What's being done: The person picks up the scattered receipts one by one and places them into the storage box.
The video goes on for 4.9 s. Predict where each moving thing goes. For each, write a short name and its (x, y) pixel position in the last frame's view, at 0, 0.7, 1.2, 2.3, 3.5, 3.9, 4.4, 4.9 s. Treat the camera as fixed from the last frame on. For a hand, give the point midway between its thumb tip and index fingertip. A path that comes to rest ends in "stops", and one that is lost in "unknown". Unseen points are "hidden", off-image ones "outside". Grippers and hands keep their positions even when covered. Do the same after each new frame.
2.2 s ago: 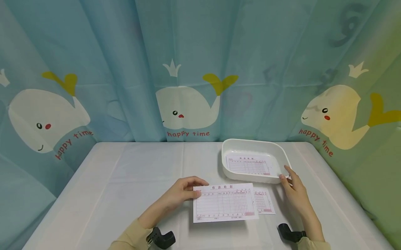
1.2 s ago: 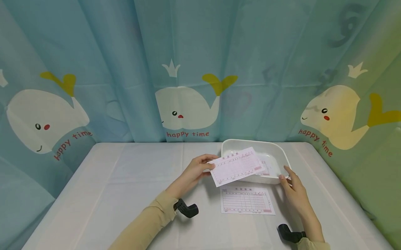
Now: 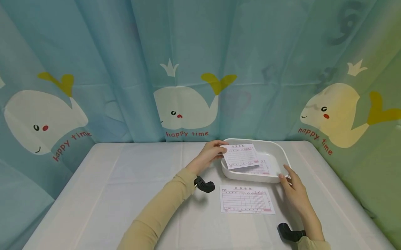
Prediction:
pink printed receipt: (241, 156) (245, 156) (252, 160) (248, 162) stops
left hand: (228, 148) (236, 143) (240, 144) (231, 142) (218, 169) (223, 184) (225, 192) (225, 194)

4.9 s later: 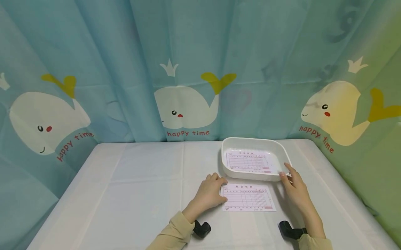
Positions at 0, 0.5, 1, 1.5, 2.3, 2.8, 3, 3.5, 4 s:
pink printed receipt: (248, 197) (248, 197) (248, 199) (250, 202) (246, 199) (245, 191) (246, 186) (246, 176) (248, 166)
left hand: (226, 192) (225, 193) (226, 192) (226, 190) (224, 184) (221, 177) (221, 175) (221, 169) (223, 160)

